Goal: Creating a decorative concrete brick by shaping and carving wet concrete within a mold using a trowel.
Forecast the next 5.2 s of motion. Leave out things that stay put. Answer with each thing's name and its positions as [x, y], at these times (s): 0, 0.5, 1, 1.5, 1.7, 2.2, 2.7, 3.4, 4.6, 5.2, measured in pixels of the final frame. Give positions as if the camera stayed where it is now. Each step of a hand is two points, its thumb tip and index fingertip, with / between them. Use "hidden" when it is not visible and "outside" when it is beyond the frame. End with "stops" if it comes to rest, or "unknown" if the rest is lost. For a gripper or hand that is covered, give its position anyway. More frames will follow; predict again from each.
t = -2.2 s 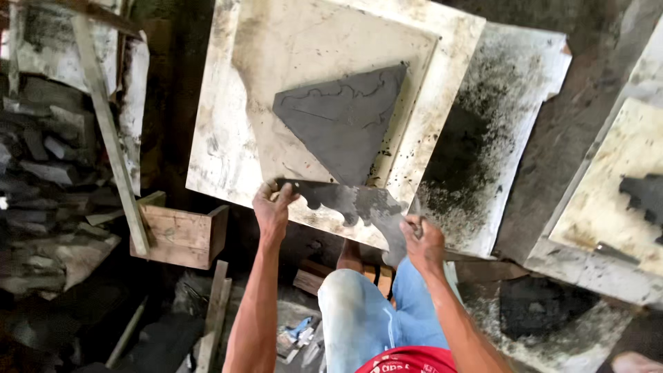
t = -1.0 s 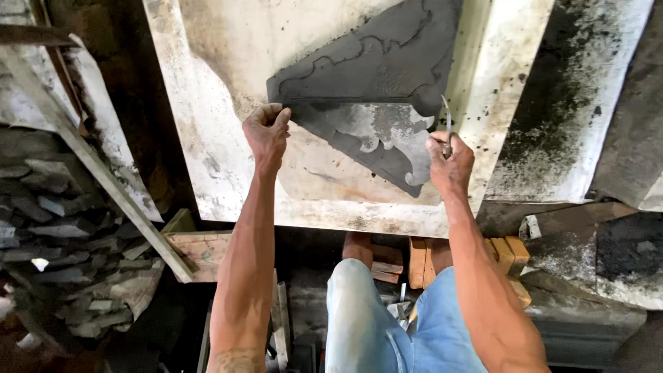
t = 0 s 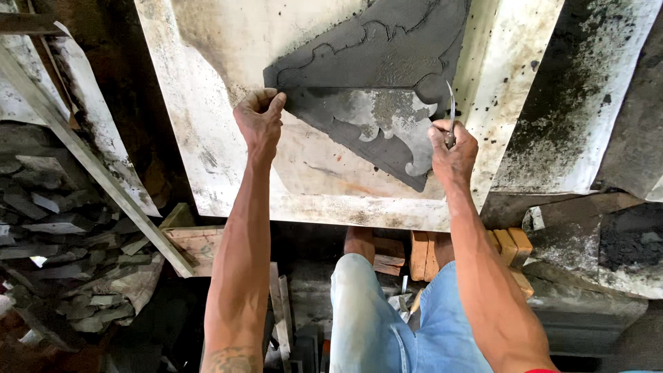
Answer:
narrow metal trowel: [452, 122] [453, 119] [454, 118] [455, 118] [457, 117] [459, 119] [436, 138] [432, 134] [453, 141] [449, 151]
left hand: [284, 92]/[278, 90] [283, 91]/[276, 89] [284, 90]/[277, 87] [285, 92]/[278, 90] [285, 94]/[278, 94] [284, 93]/[276, 93] [366, 135]/[373, 114] [389, 156]/[386, 119] stops
right hand: [430, 129]/[432, 126] [430, 128]/[434, 130] [432, 127]/[437, 131] [432, 127]/[438, 133] [432, 127]/[440, 133] [431, 127]/[443, 135] [442, 150]/[436, 145] [434, 147]/[433, 142] [455, 157]/[455, 153] [449, 165]/[446, 159]

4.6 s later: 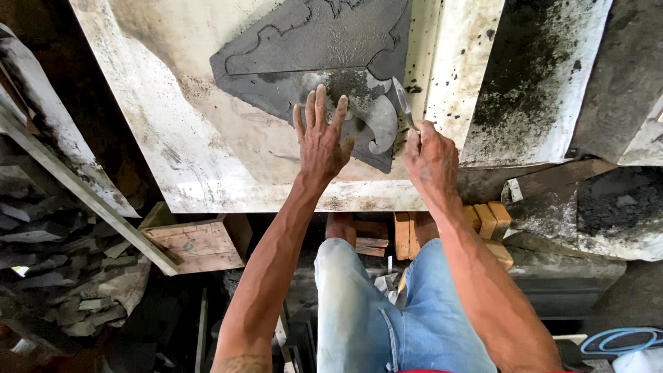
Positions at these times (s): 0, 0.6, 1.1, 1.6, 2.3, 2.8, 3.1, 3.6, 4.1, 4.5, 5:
narrow metal trowel: [410, 121] [406, 131] [394, 144] [410, 163] [412, 131] [412, 129] [410, 131] [407, 133] [426, 152] [407, 146] [407, 134]
right hand: [413, 137]/[414, 133] [406, 146]/[405, 140] [388, 153]/[389, 151] [411, 176]/[411, 172] [391, 131]/[400, 125] [390, 127]/[399, 128] [386, 130]/[397, 132] [384, 133]/[395, 132] [416, 147]/[416, 147] [385, 142]/[395, 141] [380, 144]/[393, 140]

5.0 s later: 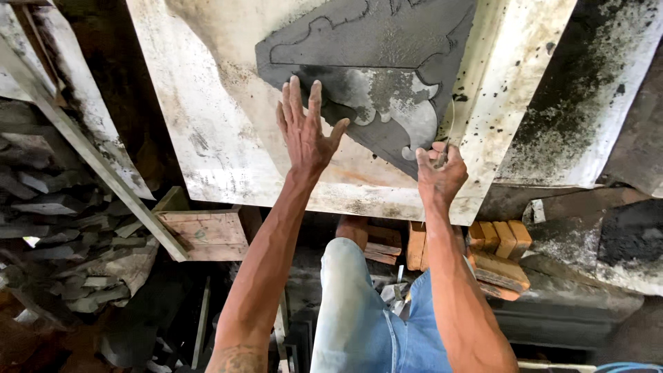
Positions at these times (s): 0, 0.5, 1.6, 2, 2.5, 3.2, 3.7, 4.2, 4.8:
narrow metal trowel: [448, 143] [450, 141] [449, 142] [449, 142] [459, 137] [443, 118] [459, 127] [457, 130] [444, 146]
left hand: [349, 124]/[318, 83] [350, 114]/[311, 71] [345, 106]/[303, 61] [350, 117]/[312, 73] [391, 146]/[378, 96] [423, 158]/[416, 99] [421, 159]/[417, 100] [426, 153]/[416, 96] [424, 152]/[416, 97]
right hand: [417, 151]/[431, 148] [422, 148]/[434, 146] [420, 148]/[433, 148] [421, 148]/[433, 147] [455, 151]/[455, 146] [443, 127]/[443, 118] [463, 143]/[461, 137] [460, 144]/[460, 131] [443, 153]/[438, 153]

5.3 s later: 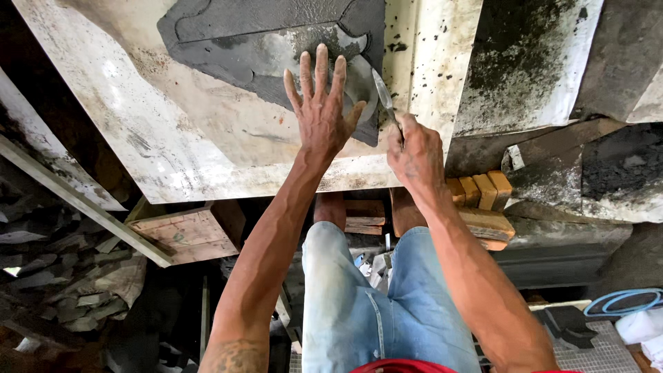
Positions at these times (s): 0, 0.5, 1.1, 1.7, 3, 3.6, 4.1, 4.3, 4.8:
narrow metal trowel: [394, 118] [390, 137] [379, 153] [363, 160] [357, 125] [354, 126] [363, 129] [369, 138] [369, 152]
left hand: [365, 102]/[341, 55] [367, 105]/[340, 55] [365, 106]/[339, 57] [363, 110]/[340, 54] [290, 81]/[298, 57] [295, 86]/[300, 61] [296, 86]/[300, 64] [295, 92]/[301, 63] [324, 108]/[310, 85]
right hand: [395, 127]/[396, 115] [393, 147]/[390, 142] [378, 160]/[379, 156] [358, 168]/[356, 169] [358, 135]/[360, 131] [356, 133]/[358, 130] [365, 135]/[369, 135] [370, 146]/[373, 144] [368, 170]/[369, 167]

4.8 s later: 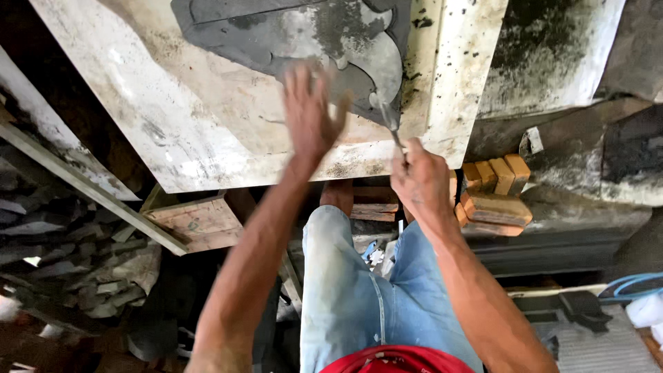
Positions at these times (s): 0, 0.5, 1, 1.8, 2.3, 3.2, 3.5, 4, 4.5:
narrow metal trowel: [397, 139] [404, 74] [401, 67] [394, 62] [412, 60] [397, 150] [394, 151] [398, 146] [427, 145]
left hand: [349, 94]/[335, 70] [383, 115]/[388, 118] [384, 109]/[386, 111] [353, 88]/[355, 79] [375, 86]/[385, 76] [366, 72]/[397, 52] [365, 70]/[400, 46] [364, 75]/[391, 48] [364, 91]/[382, 58]
right hand: [396, 158]/[396, 155] [397, 80]/[409, 83] [392, 83]/[409, 77] [388, 86]/[405, 76] [387, 90]/[417, 61] [399, 159]/[402, 154] [395, 158]/[398, 153] [401, 157]/[404, 149] [430, 154]/[437, 145]

